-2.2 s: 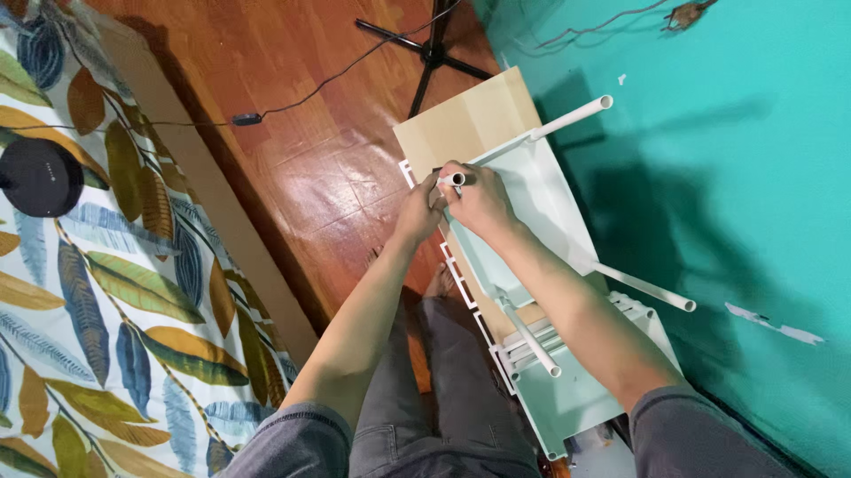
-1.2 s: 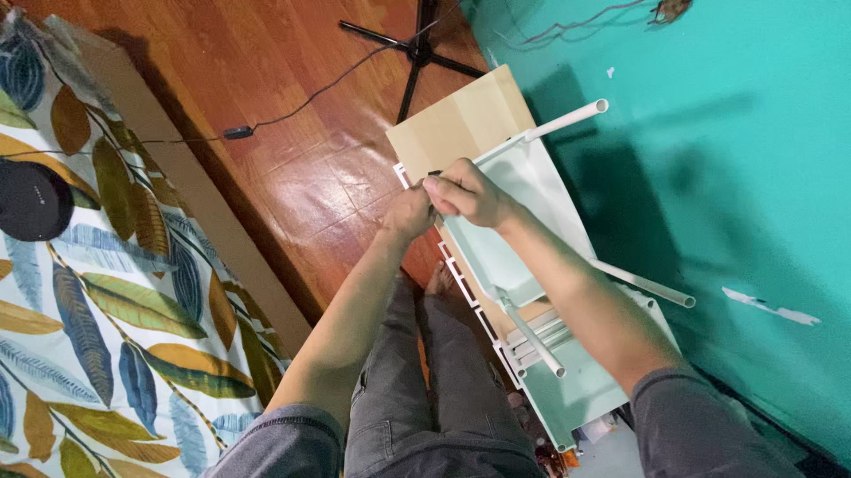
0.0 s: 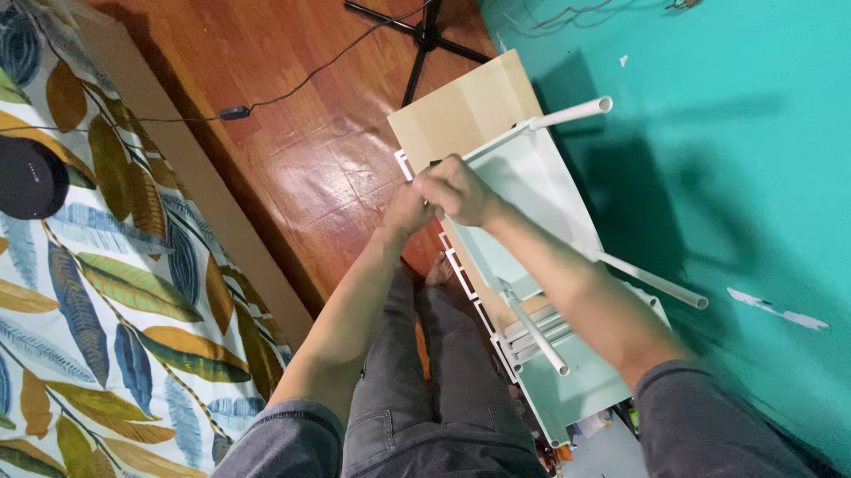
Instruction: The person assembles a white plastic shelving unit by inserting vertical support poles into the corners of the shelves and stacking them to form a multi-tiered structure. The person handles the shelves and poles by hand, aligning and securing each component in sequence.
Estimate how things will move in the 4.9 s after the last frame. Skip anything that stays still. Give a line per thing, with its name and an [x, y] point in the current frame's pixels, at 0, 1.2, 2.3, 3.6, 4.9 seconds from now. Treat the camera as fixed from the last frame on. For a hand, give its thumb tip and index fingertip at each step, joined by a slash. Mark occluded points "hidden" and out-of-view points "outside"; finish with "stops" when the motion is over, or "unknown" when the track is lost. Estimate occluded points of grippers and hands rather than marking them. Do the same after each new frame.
white plastic pole: [425, 186] [452, 165] [451, 162] [448, 169] [427, 189]
left hand: [434, 197]/[441, 183] [441, 197]/[438, 164] stops
right hand: [422, 186]/[443, 208] [457, 129]/[456, 175] [466, 111]/[455, 161] [455, 126]/[459, 170] [420, 189]/[457, 207]

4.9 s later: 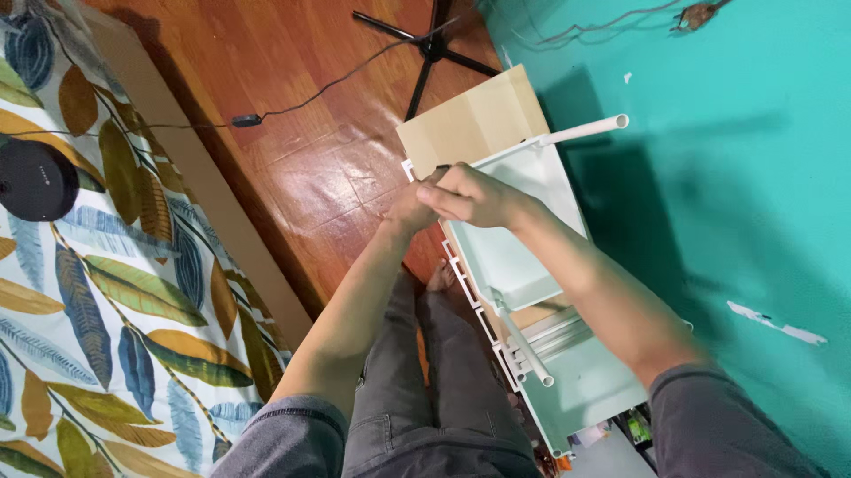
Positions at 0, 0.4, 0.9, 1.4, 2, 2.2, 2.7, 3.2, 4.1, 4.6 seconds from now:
white plastic pole: [432, 194] [446, 179] [450, 175] [461, 166] [451, 167] [442, 167] [455, 198] stops
white plastic shelf tray: [596, 381] [596, 381] [596, 381] [596, 381] [596, 381] [596, 381] [596, 381] [596, 381] [586, 420] [573, 409]
left hand: [446, 201]/[447, 172] [450, 199]/[446, 186] [449, 195]/[441, 182] [448, 195]/[442, 171] [437, 193]/[439, 158] [442, 190]/[433, 160] [448, 249]/[442, 241] [600, 383]/[588, 393] outside/[612, 469] [576, 469]/[581, 461]
right hand: [427, 196]/[463, 215] [443, 157]/[454, 189] [451, 136]/[458, 177] [496, 124]/[478, 168] [467, 131]/[457, 177] [452, 150]/[441, 159] [554, 274]/[542, 270] [653, 440]/[637, 423] outside outside

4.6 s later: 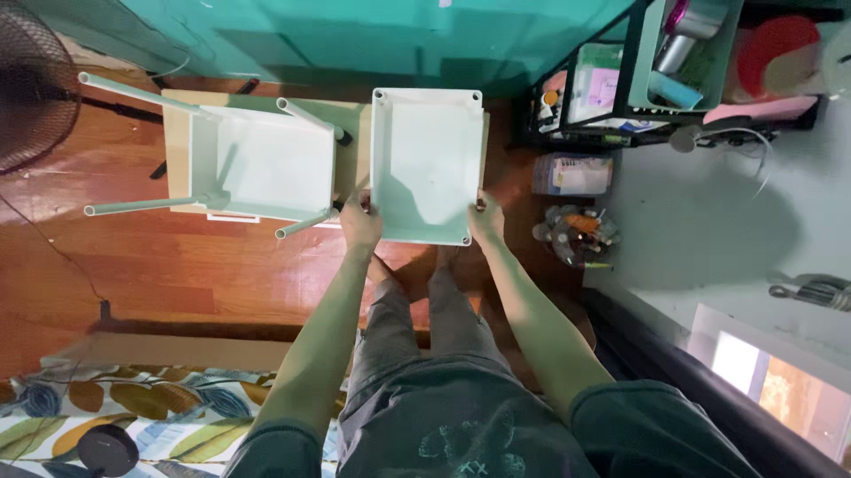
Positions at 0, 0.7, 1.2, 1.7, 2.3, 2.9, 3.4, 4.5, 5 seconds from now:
white plastic shelf tray: [425, 166] [432, 102] [301, 99] [247, 147] [201, 131] [190, 121] [216, 143] [240, 143] [249, 145]
left hand: [373, 203]/[374, 195] [341, 173]/[289, 151] [235, 250]/[208, 228] [59, 259]/[69, 226] outside outside outside/[19, 166] [26, 187]/[52, 161] [55, 187]/[69, 160]
right hand: [472, 204]/[474, 188] [473, 158]/[472, 141] [427, 164]/[408, 128] [279, 159]/[278, 132] [197, 174]/[201, 148] [184, 181]/[193, 163] [199, 197]/[223, 188] [249, 196]/[279, 186] [249, 201]/[265, 189]

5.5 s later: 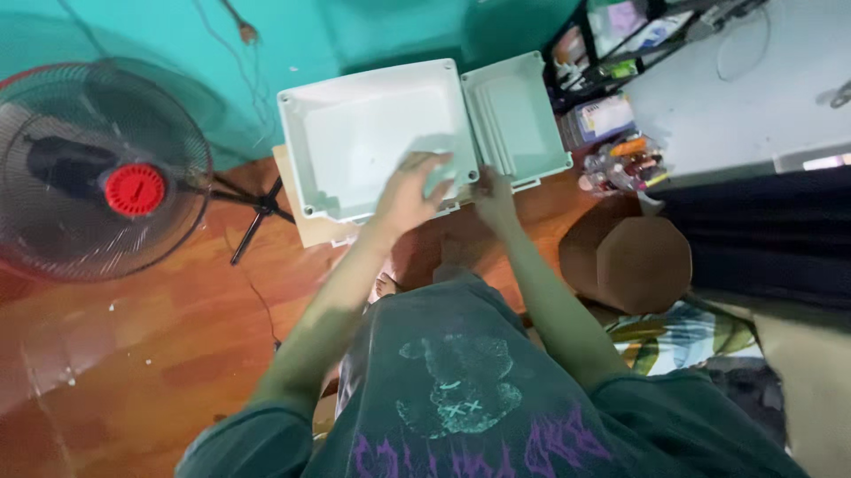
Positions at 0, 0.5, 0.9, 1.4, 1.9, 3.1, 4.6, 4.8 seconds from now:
white plastic shelf tray: [379, 139] [381, 144] [383, 142] [377, 134] [388, 130] [375, 132] [381, 137] [366, 125]
left hand: [444, 181]/[446, 155] [471, 191]/[471, 176] [470, 192]/[467, 174] [447, 85]/[460, 51] [450, 74]/[459, 61] [284, 85]/[274, 78] [296, 122]/[289, 101] [287, 163]/[286, 155]
right hand: [471, 186]/[473, 168] [466, 190]/[472, 180] [477, 190]/[473, 181] [462, 106]/[460, 80] [455, 86]/[452, 72] [348, 61]/[331, 37] [293, 96]/[277, 79] [293, 149]/[272, 130]

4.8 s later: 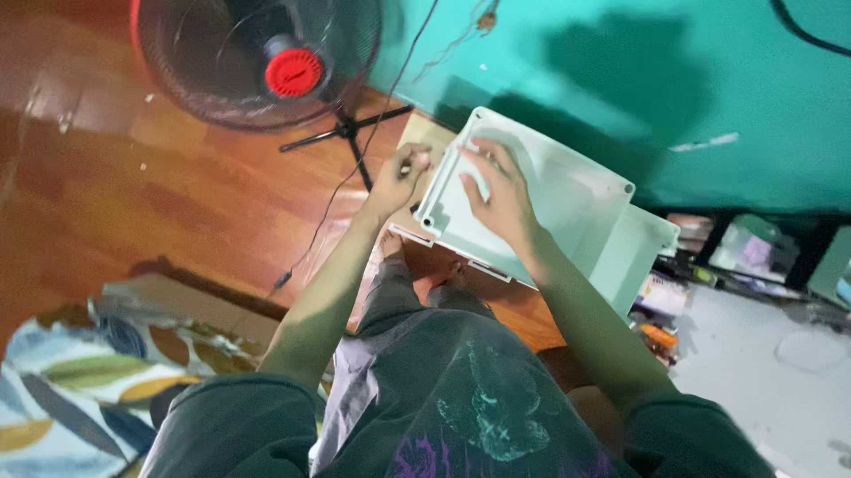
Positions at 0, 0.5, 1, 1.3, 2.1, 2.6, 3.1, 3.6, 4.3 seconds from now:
white plastic shelf tray: [527, 197] [527, 185] [526, 185] [517, 183] [527, 188] [522, 189] [509, 209] [513, 202] [513, 199]
left hand: [427, 160]/[429, 150] [425, 208]/[419, 192] [422, 207]/[417, 193] [413, 168]/[418, 160] [452, 174]/[446, 169] [452, 176]/[441, 168] [469, 77]/[456, 96] [476, 71]/[468, 97] [479, 60]/[473, 87]
right hand: [464, 179]/[462, 153] [435, 228]/[420, 194] [434, 225]/[422, 194] [568, 209]/[589, 184] [579, 224]/[614, 211] [574, 219]/[610, 209] [633, 148]/[623, 159] [618, 135]/[606, 161] [628, 127]/[614, 148]

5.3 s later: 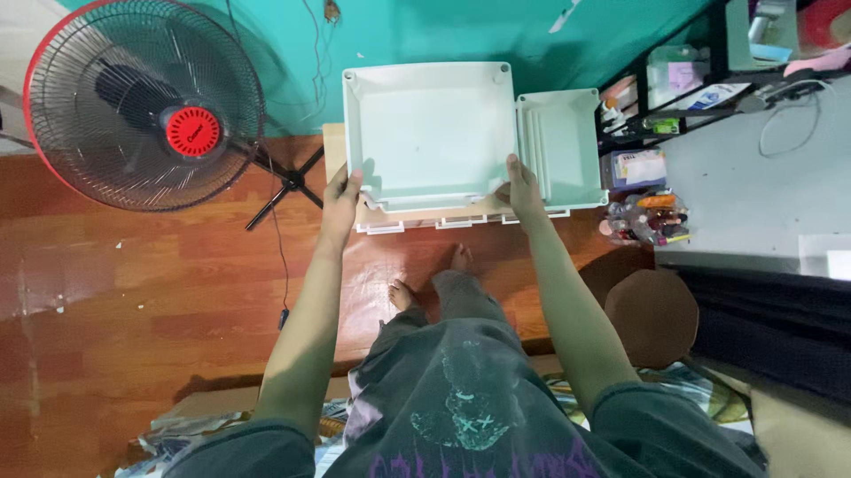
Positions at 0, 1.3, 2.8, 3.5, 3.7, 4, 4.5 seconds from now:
white plastic shelf tray: [431, 135] [542, 111] [542, 111] [542, 111] [542, 111] [531, 106] [501, 110]
white plastic pole: hidden hidden [710, 72] [699, 63] [695, 39] outside outside
left hand: [356, 171]/[360, 160] [574, 210]/[576, 216] [678, 87]/[659, 85] [691, 79]/[685, 82] [674, 57]/[665, 68] [610, 70]/[584, 65] [575, 78]/[559, 72]
right hand: [513, 157]/[501, 172] [610, 193]/[599, 193] [765, 60]/[760, 39] [734, 30]/[720, 32] [695, 36]/[677, 37] outside outside

